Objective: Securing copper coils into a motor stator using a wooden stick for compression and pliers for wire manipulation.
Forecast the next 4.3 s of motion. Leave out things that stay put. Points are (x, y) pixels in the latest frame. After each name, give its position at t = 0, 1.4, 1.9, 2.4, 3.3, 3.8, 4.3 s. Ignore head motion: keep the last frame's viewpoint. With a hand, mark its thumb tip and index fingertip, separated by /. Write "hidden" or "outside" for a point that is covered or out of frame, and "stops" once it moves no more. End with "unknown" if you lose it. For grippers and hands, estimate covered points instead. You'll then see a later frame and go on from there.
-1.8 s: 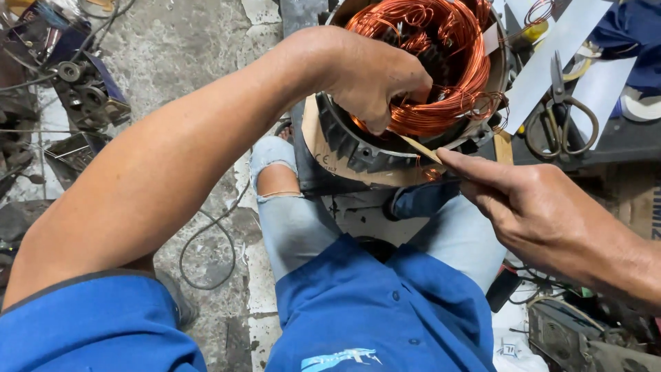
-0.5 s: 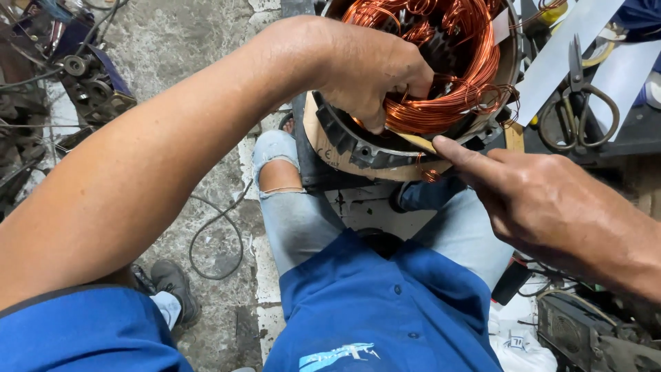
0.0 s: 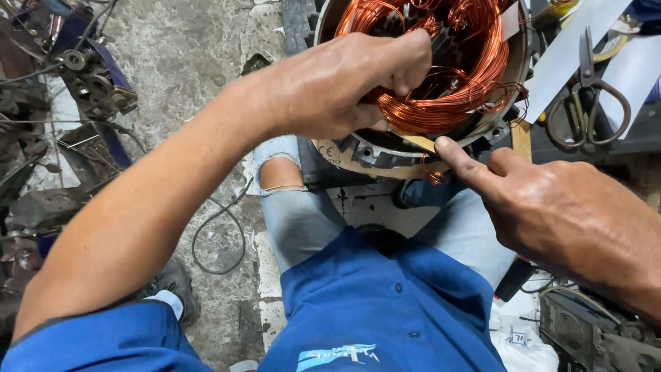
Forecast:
wooden stick: (421, 143) (444, 153) (442, 157) (560, 304) (587, 303) (426, 154) (419, 148)
left hand: (380, 125)/(404, 86) (401, 163)/(390, 127) (408, 168)/(389, 130) (408, 173)/(392, 129) (405, 172)/(389, 129) (398, 182)/(388, 135) (378, 184)/(444, 81)
right hand: (504, 196)/(444, 136) (499, 196)/(468, 166) (476, 188)/(441, 165) (450, 191)/(437, 198) (461, 188)/(425, 184) (473, 194)/(428, 169) (475, 204)/(437, 150)

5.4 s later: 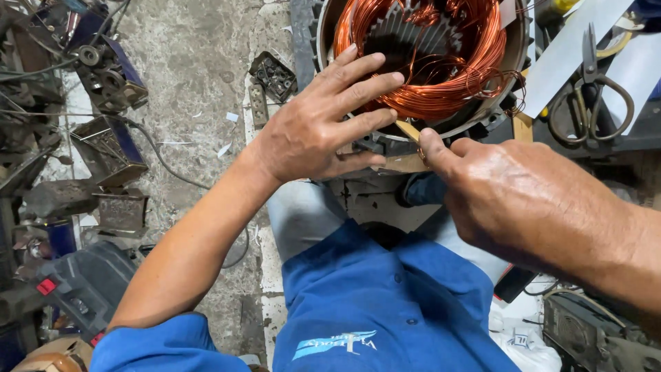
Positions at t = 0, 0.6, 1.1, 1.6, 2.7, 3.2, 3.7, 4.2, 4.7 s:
wooden stick: (409, 131) (519, 210) (530, 233) (533, 214) (472, 240) (500, 225) (537, 222) (544, 177) (546, 226)
left hand: (389, 161)/(393, 113) (388, 161)/(384, 111) (392, 161)/(383, 108) (390, 160)/(385, 109) (393, 157)/(384, 111) (391, 158)/(386, 110) (401, 154)/(387, 107) (394, 145)/(391, 105) (395, 148)/(390, 106)
right hand: (462, 182)/(425, 129) (505, 171)/(428, 133) (459, 200)/(438, 176) (463, 174)/(444, 163) (423, 192)/(409, 167) (441, 181)/(421, 164) (451, 169)/(432, 158) (458, 142)/(444, 136) (469, 173)/(450, 166)

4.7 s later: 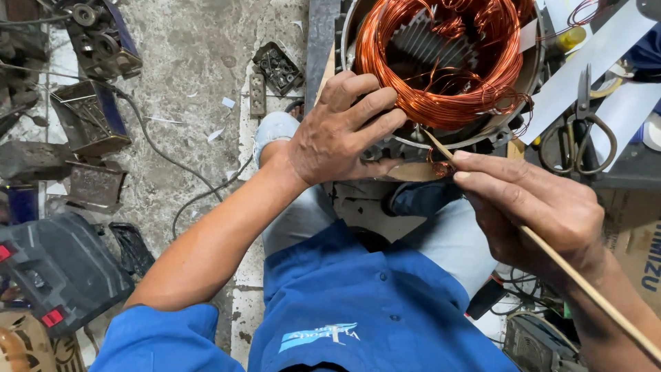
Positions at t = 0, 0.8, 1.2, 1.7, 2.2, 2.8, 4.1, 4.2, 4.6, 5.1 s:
wooden stick: (542, 246) (542, 247) (541, 245) (546, 238) (439, 143) (435, 138) (426, 136) (426, 136) (425, 135) (429, 143)
left hand: (402, 155)/(402, 114) (391, 158)/(401, 117) (401, 157)/(396, 117) (386, 160)/(397, 114) (391, 164)/(400, 115) (392, 159)/(396, 120) (394, 167)/(395, 121) (396, 166)/(393, 116) (409, 163)/(391, 108) (410, 157)/(397, 115)
right hand: (474, 187)/(457, 179) (453, 175)/(446, 156) (450, 183)/(442, 157) (457, 181)/(438, 169) (460, 172)/(441, 144) (467, 171)/(445, 137) (494, 180)/(447, 145) (497, 182)/(448, 147) (497, 190)/(447, 140) (456, 175)/(429, 148)

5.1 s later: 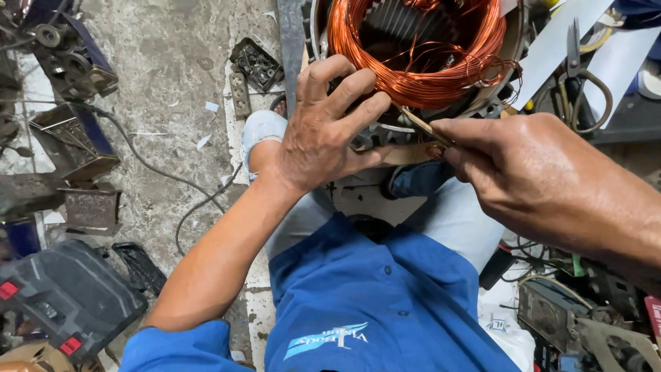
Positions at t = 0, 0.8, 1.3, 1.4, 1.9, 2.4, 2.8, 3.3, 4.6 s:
wooden stick: (421, 124) (416, 119) (416, 119) (416, 120) (426, 124) (423, 124) (420, 120) (625, 141) hidden
right hand: (454, 155)/(422, 129) (481, 163)/(435, 122) (488, 162)/(437, 123) (491, 161)/(436, 122) (463, 159)/(438, 140) (478, 168)/(440, 127) (495, 170)/(445, 125) (602, 72)/(595, 31) (527, 89)/(540, 84)

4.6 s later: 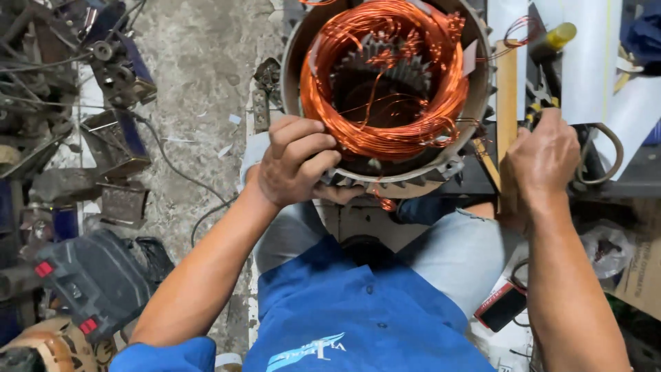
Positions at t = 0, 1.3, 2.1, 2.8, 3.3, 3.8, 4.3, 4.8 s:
long-nose pliers with yellow and black handles: (541, 103) (597, 193) (417, 196) (397, 194) (392, 200) (394, 197) (381, 192) (392, 192)
left hand: (360, 195)/(337, 154) (316, 175)/(314, 148) (347, 138)/(348, 126) (346, 134)/(359, 129) (308, 153)/(321, 150) (317, 181)/(335, 155) (320, 175)/(329, 158) (318, 174)/(328, 157)
right hand: (527, 132)/(541, 129) (579, 195)/(571, 168) (427, 227)/(449, 223) (407, 221)/(414, 221) (400, 228)/(421, 239) (406, 221)/(421, 229) (410, 224)/(427, 235) (386, 216)/(395, 224)

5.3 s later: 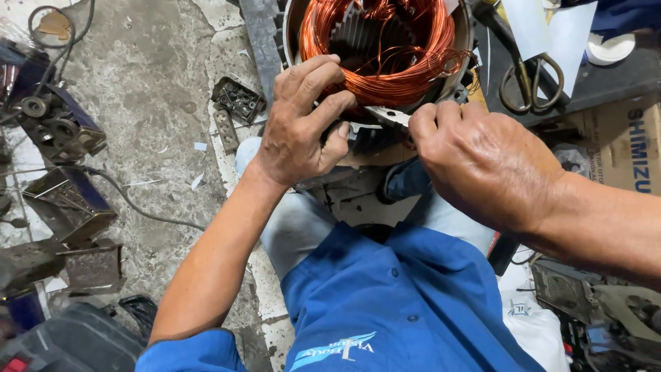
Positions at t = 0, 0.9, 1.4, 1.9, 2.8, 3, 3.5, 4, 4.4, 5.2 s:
long-nose pliers with yellow and black handles: (403, 120) (409, 119) (406, 122) (410, 122) (420, 127) (421, 121) (419, 120) (421, 127) (417, 125) (415, 121)
left hand: (344, 121)/(350, 101) (339, 111)/(348, 98) (335, 81)/(350, 87) (351, 82)/(365, 86) (347, 97)/(370, 92) (346, 98)/(367, 94) (346, 108)/(373, 87) (344, 103)/(373, 95) (349, 111)/(373, 93) (346, 106)/(373, 87)
right hand: (456, 131)/(443, 131) (438, 140)/(447, 150) (454, 130)/(447, 141) (455, 127)/(454, 141) (462, 165)/(476, 158) (473, 145)/(472, 145) (466, 117)/(469, 125) (466, 129)/(468, 142) (462, 151)/(467, 149) (477, 98)/(473, 103)

